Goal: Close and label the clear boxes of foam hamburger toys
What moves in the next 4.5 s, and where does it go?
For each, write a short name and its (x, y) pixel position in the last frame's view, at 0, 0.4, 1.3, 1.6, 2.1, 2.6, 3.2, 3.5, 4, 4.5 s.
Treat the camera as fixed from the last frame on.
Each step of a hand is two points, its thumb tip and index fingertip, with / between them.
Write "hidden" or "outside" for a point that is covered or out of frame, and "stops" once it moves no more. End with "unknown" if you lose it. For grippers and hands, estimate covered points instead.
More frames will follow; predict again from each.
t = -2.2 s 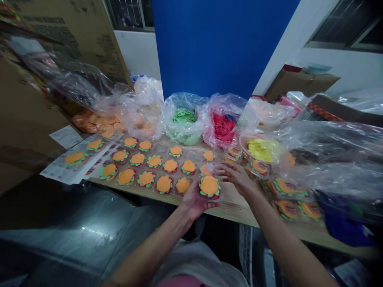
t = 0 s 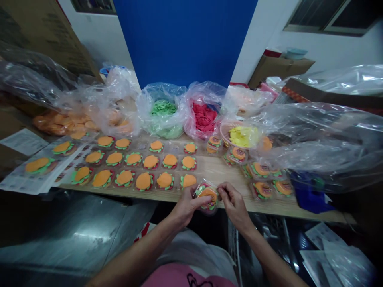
labeled clear box with foam hamburger: (207, 198) (207, 209) (209, 215) (209, 222) (208, 215) (209, 211) (206, 210) (207, 216) (206, 217) (205, 224)
left hand: (213, 199)/(212, 191) (214, 214)/(213, 205) (213, 218)/(215, 212) (212, 223)/(213, 218) (215, 220)/(215, 211) (215, 221)/(213, 204) (214, 220)/(207, 208) (214, 225)/(208, 215) (212, 228)/(207, 216) (210, 234)/(206, 223)
right hand: (219, 189)/(217, 194) (215, 195)/(212, 196) (214, 197)/(214, 203) (205, 203)/(211, 208) (213, 199)/(215, 205) (218, 197)/(219, 203) (216, 201)/(218, 208) (213, 201)/(216, 207) (215, 203)/(217, 211) (212, 207)/(215, 215)

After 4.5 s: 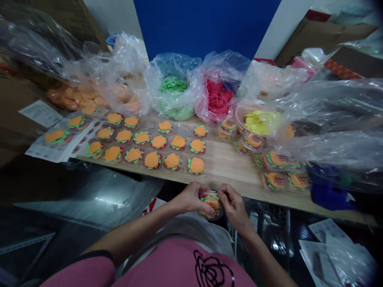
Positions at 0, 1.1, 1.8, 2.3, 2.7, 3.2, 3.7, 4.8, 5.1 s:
labeled clear box with foam hamburger: (211, 205) (208, 218) (207, 225) (215, 222) (204, 227) (202, 235) (225, 203) (238, 185) (236, 180)
left hand: (215, 214)/(211, 204) (212, 226)/(205, 215) (210, 236)/(206, 221) unknown
right hand: (219, 191)/(222, 198) (212, 204)/(213, 210) (214, 211)/(215, 218) (220, 236)/(210, 203) (209, 227)/(207, 222) (210, 221)/(208, 228) (222, 212)/(226, 196) (362, 203)/(356, 206) (352, 209)/(348, 216)

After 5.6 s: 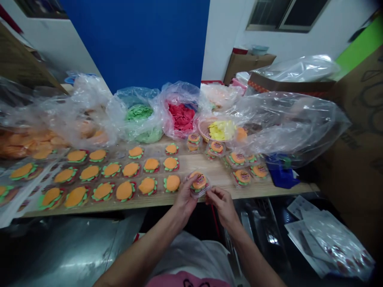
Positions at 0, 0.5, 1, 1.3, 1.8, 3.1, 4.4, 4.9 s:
labeled clear box with foam hamburger: (198, 184) (198, 183) (212, 167) (212, 170) stops
clear box with foam hamburger: (172, 149) (172, 149) (172, 149) (172, 149) (166, 148) (165, 178) (171, 173) (173, 172)
left hand: (199, 176)/(197, 174) (199, 175)/(195, 174) (195, 180)/(194, 179) (170, 179)/(171, 180) (158, 181)/(160, 183) (150, 168)/(165, 170) (168, 173)/(170, 168) (166, 166)/(171, 168)
right hand: (207, 191)/(207, 197) (209, 192)/(209, 196) (213, 178)/(214, 180) (176, 168)/(176, 163) (163, 156)/(161, 152) (166, 158)/(159, 152) (179, 191)/(166, 187) (179, 191)/(170, 182)

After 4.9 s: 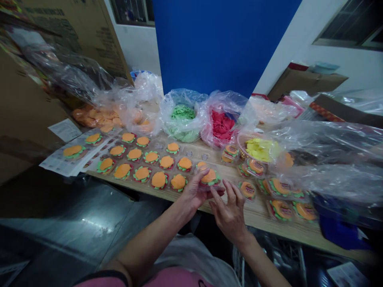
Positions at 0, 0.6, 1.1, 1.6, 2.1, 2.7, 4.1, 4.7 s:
clear box with foam hamburger: (209, 178) (213, 187) (216, 197) (218, 206) (221, 224) (218, 210) (223, 196) (222, 207)
left hand: (209, 171)/(211, 174) (218, 187)/(217, 179) (222, 202)/(220, 189) (223, 210)/(223, 200) (224, 230)/(228, 217) (223, 213)/(224, 205) (229, 202)/(224, 194) (226, 203)/(226, 200)
right hand: (214, 200)/(210, 188) (226, 186)/(223, 182) (229, 189)/(226, 193) (232, 197)/(230, 203) (219, 203)/(222, 210) (234, 196)/(234, 208) (219, 211)/(222, 221) (230, 218)/(227, 201)

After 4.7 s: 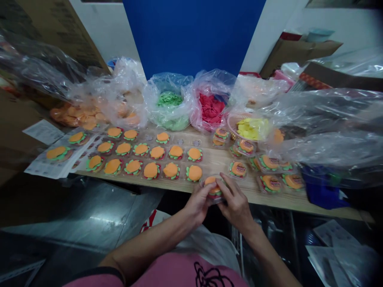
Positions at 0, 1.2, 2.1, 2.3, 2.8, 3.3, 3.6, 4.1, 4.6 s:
clear box with foam hamburger: (214, 188) (202, 241) (228, 213) (232, 204) (239, 204) (240, 190) (235, 184) (227, 180) (223, 180)
left hand: (216, 183)/(216, 181) (206, 228)/(207, 237) (221, 197)/(228, 203) (236, 200)/(226, 189) (240, 197)/(232, 189) (235, 179)/(233, 181) (232, 178)/(229, 177) (227, 179)/(222, 172) (223, 180)/(218, 172)
right hand: (221, 197)/(217, 181) (211, 230)/(209, 235) (231, 225)/(229, 205) (278, 219)/(277, 204) (349, 195)/(348, 199) (334, 202)/(343, 212) (304, 203)/(306, 205) (241, 197)/(239, 201) (228, 190)/(227, 193)

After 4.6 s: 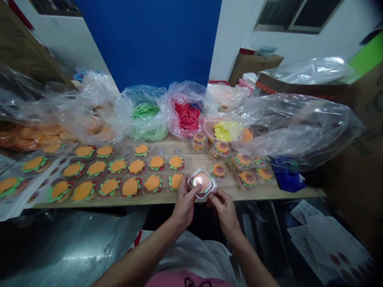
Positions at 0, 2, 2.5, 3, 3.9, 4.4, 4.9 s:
clear box with foam hamburger: (202, 184) outside (4, 140) outside (200, 193) hidden hidden
left hand: (201, 184)/(196, 178) outside outside outside (141, 210)/(143, 205) (95, 210)/(99, 210) (8, 226)/(29, 229)

